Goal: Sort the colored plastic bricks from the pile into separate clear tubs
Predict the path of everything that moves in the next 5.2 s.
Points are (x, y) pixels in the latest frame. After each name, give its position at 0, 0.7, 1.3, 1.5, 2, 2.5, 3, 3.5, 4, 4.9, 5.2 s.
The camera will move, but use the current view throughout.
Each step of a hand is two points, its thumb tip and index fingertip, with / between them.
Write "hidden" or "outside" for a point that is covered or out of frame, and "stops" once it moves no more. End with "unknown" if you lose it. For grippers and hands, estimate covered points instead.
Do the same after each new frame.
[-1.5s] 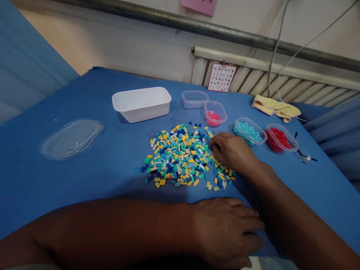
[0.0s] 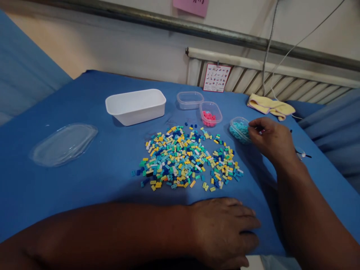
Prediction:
right hand: (251, 129)/(249, 125) (251, 130)/(249, 127) (239, 134)/(238, 130) (236, 134)/(233, 131) (208, 164)/(201, 163) (206, 163)/(206, 165) (202, 171)/(203, 173) (203, 169)/(203, 169) (206, 171)/(203, 171) (203, 167)/(197, 166) (198, 166)/(192, 166)

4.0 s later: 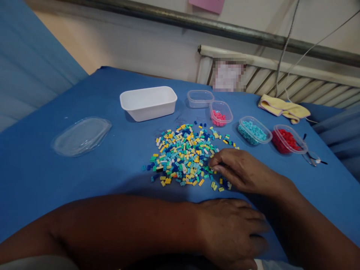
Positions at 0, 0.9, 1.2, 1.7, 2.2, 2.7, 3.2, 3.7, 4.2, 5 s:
left hand: (261, 269)/(263, 246) (261, 269)/(263, 246) (260, 269)/(263, 247) (260, 269)/(262, 247) (258, 268)/(259, 243) (259, 269)/(260, 243) outside/(258, 250) stops
right hand: (215, 169)/(212, 169) (212, 165)/(206, 164) (207, 164)/(200, 164) (207, 165)/(207, 168) (259, 126)/(258, 124) (263, 128)/(262, 122) (205, 156)/(199, 154) (210, 157)/(204, 155) (209, 157)/(208, 158) (208, 161)/(207, 166)

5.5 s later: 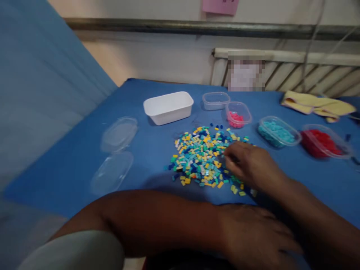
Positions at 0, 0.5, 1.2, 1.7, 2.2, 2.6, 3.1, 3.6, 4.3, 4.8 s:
left hand: outside/(291, 269) outside/(290, 265) outside/(287, 263) outside/(283, 265) outside/(282, 265) outside/(284, 264) outside/(286, 265) outside/(288, 265) outside/(282, 264) outside/(280, 262)

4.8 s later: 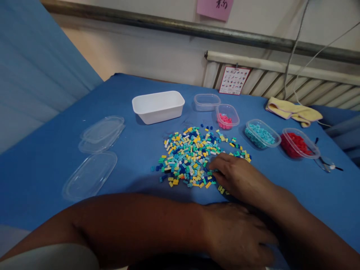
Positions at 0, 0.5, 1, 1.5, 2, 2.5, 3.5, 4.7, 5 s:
left hand: outside/(263, 259) outside/(260, 255) outside/(264, 253) outside/(263, 252) outside/(263, 246) outside/(264, 248) outside/(266, 252) stops
right hand: (216, 172)/(209, 173) (215, 173)/(214, 180) (262, 134)/(260, 133) (275, 129)/(271, 124) (227, 150)/(222, 150) (222, 153)/(220, 155) (217, 158)/(216, 162) (214, 158)/(209, 159) (213, 162)/(206, 164)

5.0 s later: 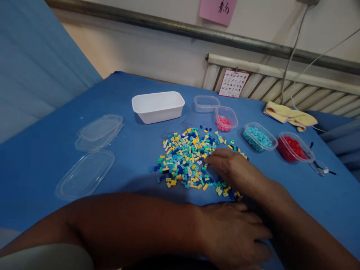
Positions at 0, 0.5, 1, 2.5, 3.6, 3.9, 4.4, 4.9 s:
pile of mixed colored plastic bricks: (195, 159) (195, 159) (195, 159) (195, 159) (195, 159) (195, 159) (195, 159) (198, 149)
left hand: outside/(264, 255) outside/(263, 255) outside/(264, 256) outside/(263, 255) outside/(260, 247) (268, 267)/(264, 229) (257, 247)/(260, 209) (227, 193)/(225, 168)
right hand: (212, 164)/(204, 165) (211, 162)/(209, 167) (218, 159)/(215, 159) (211, 161)/(210, 166) (268, 130)/(261, 127) (249, 146)/(245, 144) (234, 160)/(231, 162) (243, 158)/(239, 160)

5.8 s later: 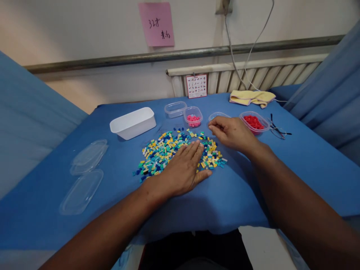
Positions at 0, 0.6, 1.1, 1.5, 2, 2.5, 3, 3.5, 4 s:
pile of mixed colored plastic bricks: (175, 153) (174, 159) (174, 159) (180, 160) (174, 156) (182, 162) (181, 159) stops
left hand: (212, 175)/(204, 149) (231, 240)/(236, 215) (205, 189)/(209, 178) (186, 161)/(179, 143) (190, 165)/(190, 151) (171, 149)/(174, 143) (177, 156)/(180, 146) (171, 147)/(176, 145) (171, 146)/(176, 146)
right hand: (211, 128)/(209, 129) (206, 156)/(207, 160) (192, 156)/(189, 153) (193, 150)/(189, 142) (187, 154)/(182, 141) unknown

